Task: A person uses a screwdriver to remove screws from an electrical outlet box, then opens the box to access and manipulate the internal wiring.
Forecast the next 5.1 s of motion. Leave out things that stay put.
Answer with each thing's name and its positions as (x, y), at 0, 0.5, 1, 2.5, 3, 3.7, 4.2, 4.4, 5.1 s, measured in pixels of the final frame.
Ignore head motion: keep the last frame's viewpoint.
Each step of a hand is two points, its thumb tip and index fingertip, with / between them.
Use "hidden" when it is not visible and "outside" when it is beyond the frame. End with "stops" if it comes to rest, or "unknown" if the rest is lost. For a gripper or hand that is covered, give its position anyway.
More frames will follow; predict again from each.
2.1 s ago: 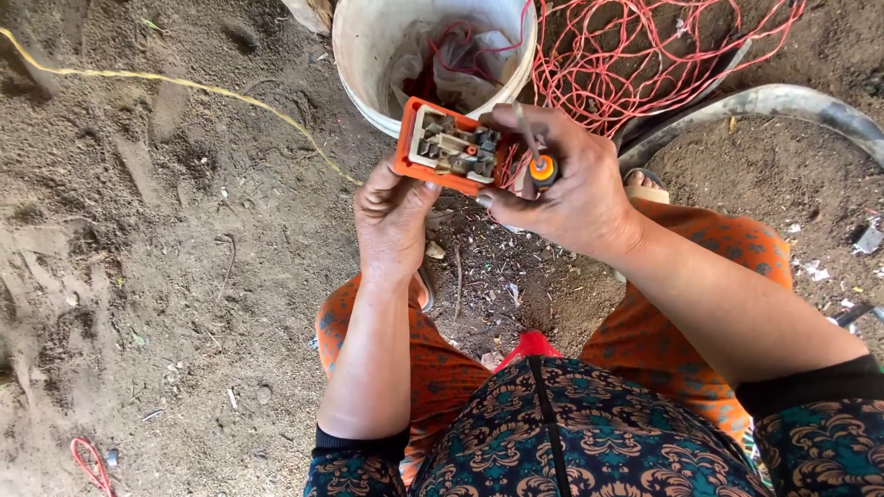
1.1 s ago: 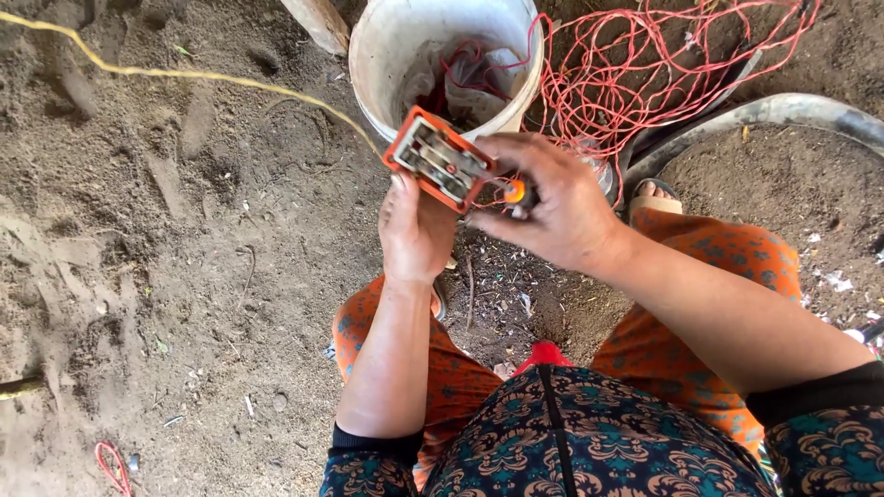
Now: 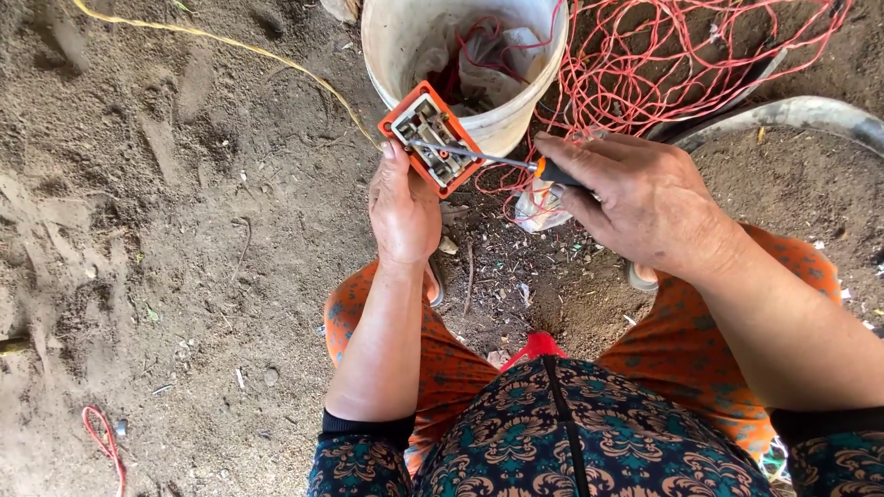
orange outlet box base: (432, 139) (434, 143) (428, 144) (415, 140) (424, 141) (409, 147) (421, 151) (421, 150) (434, 174)
screwdriver with black and orange handle: (536, 167) (531, 186) (534, 185) (546, 186) (526, 188) (562, 183) (544, 186) (538, 183) (588, 200)
left hand: (387, 147)/(430, 125) (409, 158)/(423, 133) (395, 157)/(417, 137) (381, 159)/(403, 152) (398, 162)/(414, 127) (374, 157)/(400, 131) (386, 164)/(417, 146) (385, 163)/(411, 145) (397, 192)/(422, 182)
right hand: (569, 190)/(542, 136) (570, 221)/(539, 168) (570, 218)/(542, 162) (574, 231)/(544, 183) (563, 227)/(527, 177) (588, 230)/(563, 175) (577, 207)/(561, 146) (572, 192)/(555, 142) (627, 218)/(598, 178)

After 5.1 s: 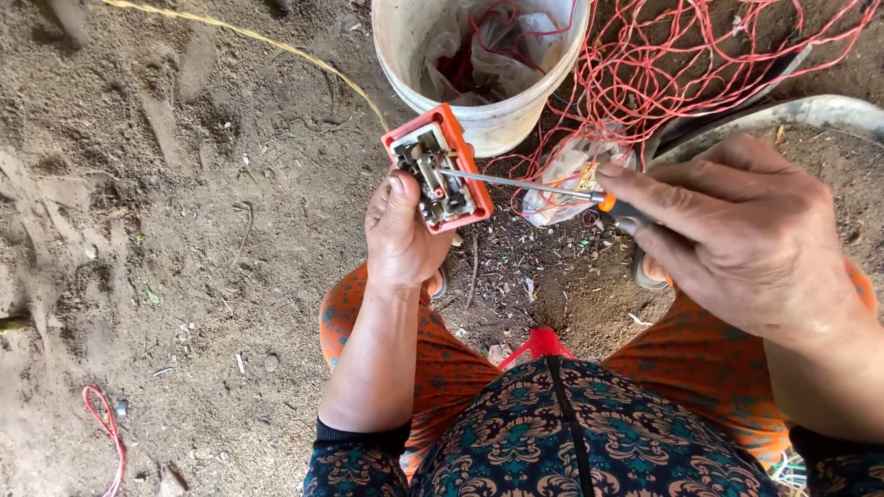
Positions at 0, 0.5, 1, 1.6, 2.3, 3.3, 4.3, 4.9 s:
orange outlet box base: (438, 168) (431, 169) (432, 169) (442, 170) (446, 179) (525, 206) (528, 191) (534, 193)
screwdriver with black and orange handle: (599, 199) (627, 211) (606, 201) (611, 200) (651, 150) (557, 177) (587, 100) (588, 87)
left hand: (399, 186)/(425, 176) (396, 187)/(419, 151) (409, 196)/(422, 140) (411, 189)/(433, 145) (408, 178)/(440, 172) (505, 213)/(524, 167) (505, 210)/(525, 156) (508, 214)/(534, 163)
right hand: (640, 218)/(611, 176) (659, 230)/(637, 182) (646, 220)/(622, 179) (653, 214)/(627, 174) (649, 201)/(660, 132) (563, 207)/(570, 179) (563, 189)/(581, 167) (566, 189)/(573, 145)

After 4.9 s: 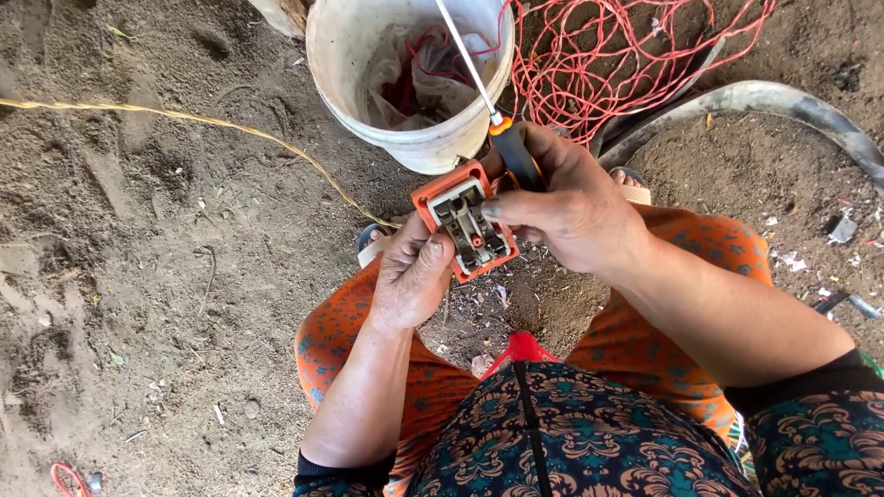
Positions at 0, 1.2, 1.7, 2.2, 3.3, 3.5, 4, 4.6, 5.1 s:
orange outlet box base: (466, 221) (469, 215) (453, 208) (428, 191) (380, 211) (385, 216) (376, 232) (330, 219) (342, 219)
screwdriver with black and orange handle: (497, 120) (504, 103) (517, 97) (497, 128) (509, 226) (526, 232) (538, 249) (647, 145) (580, 162)
left hand: (444, 243)/(463, 192) (426, 230)/(461, 185) (432, 230)/(450, 168) (424, 223)/(417, 150) (359, 249)/(366, 181) (376, 255)/(374, 178) (348, 267)/(365, 184) (307, 251)/(324, 186) (325, 245)/(333, 192)
right hand: (493, 214)/(494, 173) (503, 212)/(502, 155) (498, 199)/(509, 153) (481, 216)/(493, 171) (560, 250)/(521, 214) (581, 261)/(537, 218) (596, 278)/(551, 228) (607, 191)/(610, 181) (573, 174)/(571, 163)

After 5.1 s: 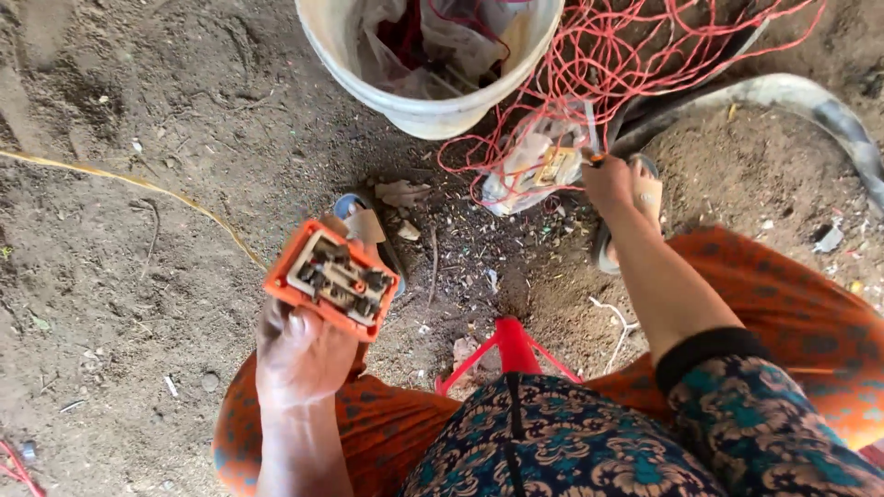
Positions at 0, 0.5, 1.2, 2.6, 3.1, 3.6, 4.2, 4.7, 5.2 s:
orange outlet box base: (333, 280) (343, 248) (435, 338) (469, 302) (461, 333) (457, 309) stops
screwdriver with black and orange handle: (595, 155) (557, 161) (695, 152) (612, 407) (587, 375) (626, 333) (612, 297) (618, 309) (588, 328)
cream outlet cover: (555, 167) (545, 164) (597, 220) (529, 362) (507, 357) (499, 325) (502, 304) (502, 302) (488, 311)
left hand: (310, 323)/(321, 238) (317, 276)/(339, 207) (396, 372)/(430, 275) (437, 307)/(477, 269) (441, 334)/(475, 295) (466, 328)/(468, 285) (475, 353)/(458, 244) (481, 348)/(460, 239) (482, 338)/(468, 244)
right hand: (587, 168)/(585, 154) (556, 168)/(556, 147) (655, 227)/(638, 198) (542, 381)/(585, 376) (520, 393)/(557, 366) (527, 383)/(560, 299) (520, 367)/(546, 278) (515, 382)/(546, 285) (522, 382)/(539, 311)

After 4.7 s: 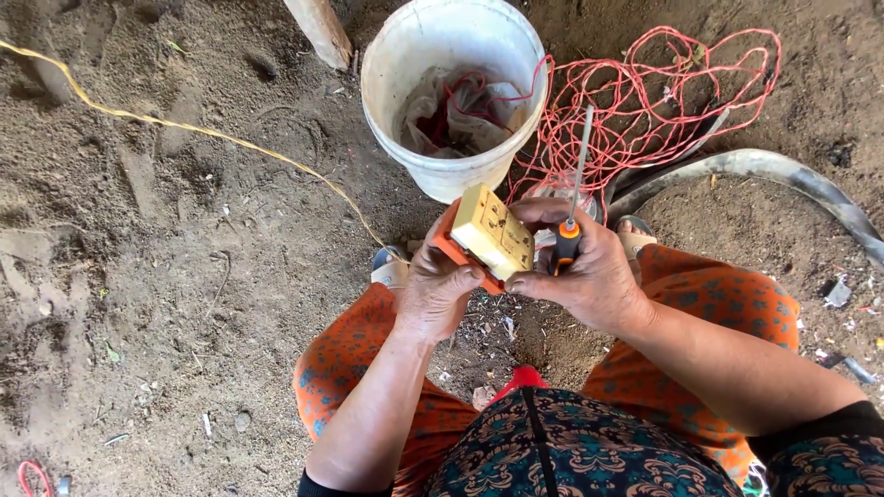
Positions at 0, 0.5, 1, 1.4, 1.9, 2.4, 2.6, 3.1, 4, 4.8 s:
orange outlet box base: (463, 251) (463, 259) (479, 267) (478, 265) (447, 279) (443, 277) (471, 274) (472, 252) (478, 262) (474, 249)
screwdriver with black and orange handle: (570, 224) (551, 240) (582, 223) (576, 221) (595, 183) (580, 253) (517, 245) (532, 222) (569, 190) (570, 185)
cream outlet cover: (493, 233) (483, 243) (511, 254) (505, 254) (469, 257) (469, 265) (494, 256) (505, 241) (538, 234) (537, 226)
left hand: (480, 278)/(466, 208) (480, 276)/(471, 211) (481, 287)/(489, 241) (487, 291)/(493, 224) (441, 291)/(450, 242) (451, 295)/(459, 251) (473, 288)/(472, 255) (479, 275)/(473, 221) (457, 282)/(474, 238) (450, 270)/(468, 222)
right hand: (502, 286)/(522, 213) (508, 294)/(516, 223) (541, 253)/(540, 212) (532, 258)/(539, 198) (576, 235)/(595, 176) (563, 283)/(550, 243) (507, 278)/(512, 194) (512, 262)/(509, 202) (549, 236)/(531, 207) (563, 232)/(545, 206)

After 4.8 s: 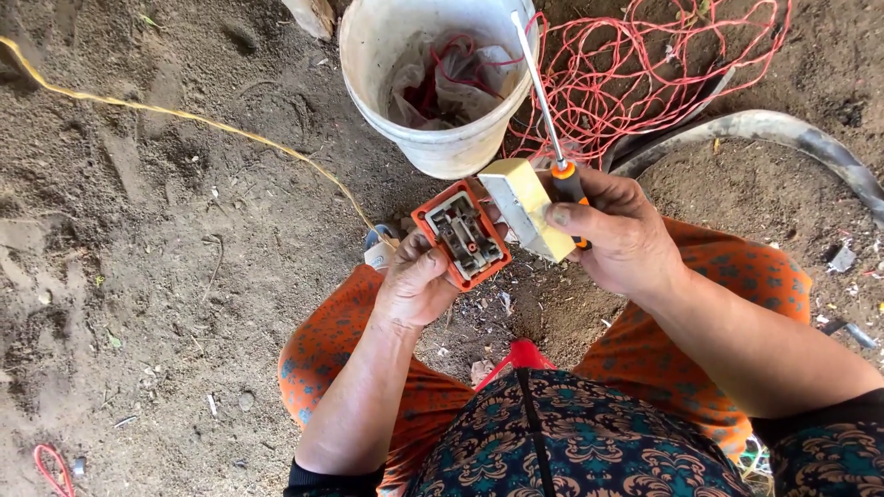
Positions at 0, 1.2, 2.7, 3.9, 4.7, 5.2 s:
orange outlet box base: (461, 236) (462, 236) (441, 223) (450, 242) (455, 241) (458, 242)
screwdriver with black and orange handle: (562, 164) (579, 155) (516, 141) (482, 214) (486, 201) (485, 193)
cream outlet cover: (528, 210) (545, 201) (487, 189) (469, 224) (483, 233) (483, 231)
left hand: (436, 259)/(454, 207) (435, 259)/(463, 189) (419, 249)/(443, 185) (461, 245)/(459, 207) (462, 251)/(463, 215) (473, 249)/(461, 194)
right hand: (555, 217)/(536, 188) (574, 205)/(550, 172) (503, 189)/(506, 196) (494, 251)/(485, 197) (505, 230)/(524, 220) (511, 231)/(513, 203)

